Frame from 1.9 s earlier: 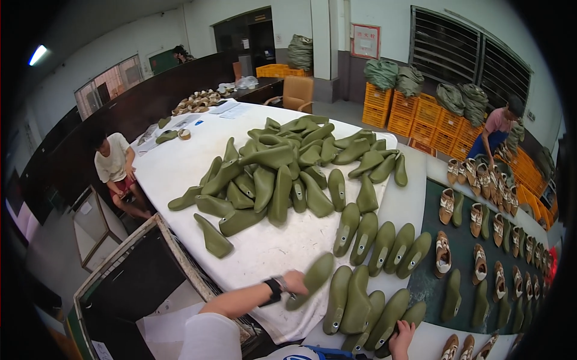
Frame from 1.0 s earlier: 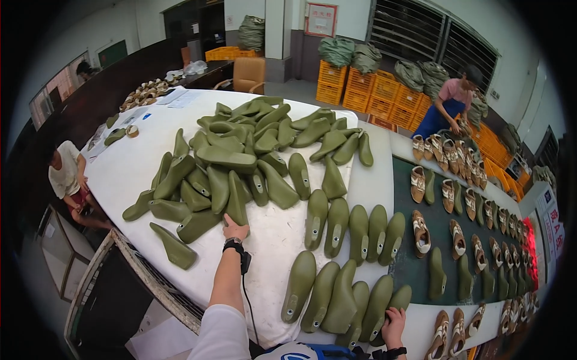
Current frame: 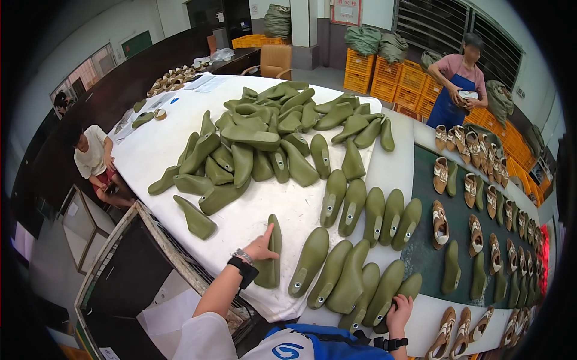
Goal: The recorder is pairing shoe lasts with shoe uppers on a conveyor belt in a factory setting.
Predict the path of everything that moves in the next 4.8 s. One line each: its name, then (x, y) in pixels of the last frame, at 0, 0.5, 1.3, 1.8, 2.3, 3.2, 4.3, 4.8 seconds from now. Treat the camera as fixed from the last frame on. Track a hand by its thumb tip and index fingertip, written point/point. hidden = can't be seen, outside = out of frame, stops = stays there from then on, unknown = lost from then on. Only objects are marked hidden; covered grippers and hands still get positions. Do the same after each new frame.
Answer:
green shoe last: (270, 254) (289, 247) (295, 253) stops
green shoe last: (196, 219) (196, 219) (216, 236) (285, 256) stops
bunch of brown-and-white shoe uppers: (466, 99) (466, 99) (466, 99) (362, 219) (359, 216) (441, 339) (430, 329) (430, 329)
left hand: (279, 255)/(272, 224) (288, 224)/(285, 208) (227, 254)/(204, 236) (318, 197)/(305, 182) (330, 203)/(331, 206) (417, 330)/(419, 309) unknown
right hand: (395, 306)/(395, 300) (396, 307)/(397, 301) (393, 302)/(396, 295) (383, 224)/(375, 229) (357, 225)/(353, 226) (429, 341)/(442, 331) (466, 352)/(469, 346) (471, 347)/(477, 341)

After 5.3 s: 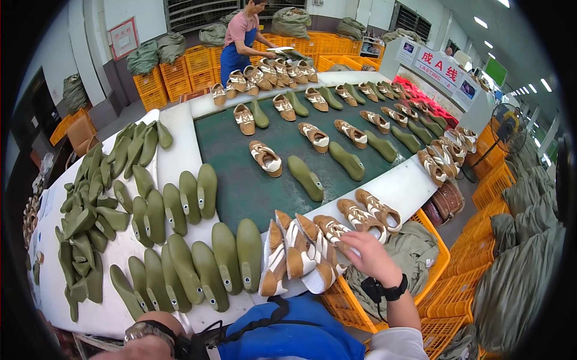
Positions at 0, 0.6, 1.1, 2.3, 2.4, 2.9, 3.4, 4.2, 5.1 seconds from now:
green shoe last: (207, 190) (207, 190) (207, 190) (250, 192) (250, 195) (259, 188) stops
brown-and-white shoe upper: hidden hidden hidden hidden hidden (312, 248) (336, 219) (199, 237) (228, 179)
right hand: (348, 252)/(344, 240) (243, 293)/(236, 281) (215, 223)/(214, 217) (259, 203)/(255, 190) (260, 202)/(258, 192) (328, 262)/(332, 250) (358, 232)/(357, 224) (235, 284)/(229, 262) (233, 189)/(231, 183)

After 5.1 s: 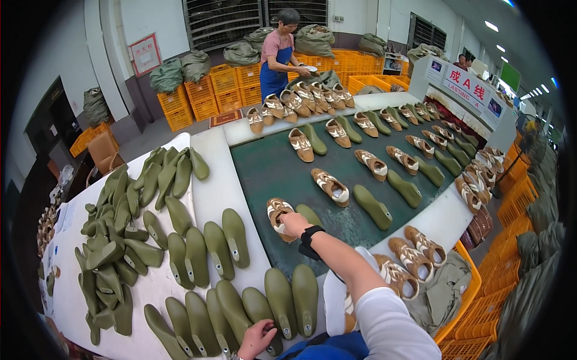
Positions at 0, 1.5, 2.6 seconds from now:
brown-and-white shoe upper: (282, 219) (336, 221) (336, 221)
brown-and-white shoe upper: hidden (356, 269) (308, 305)
left hand: (277, 330)/(272, 321) (300, 317)/(297, 297) (302, 322)/(291, 300)
right hand: (287, 228)/(284, 221) (360, 299)/(374, 279) (310, 318)/(309, 305)

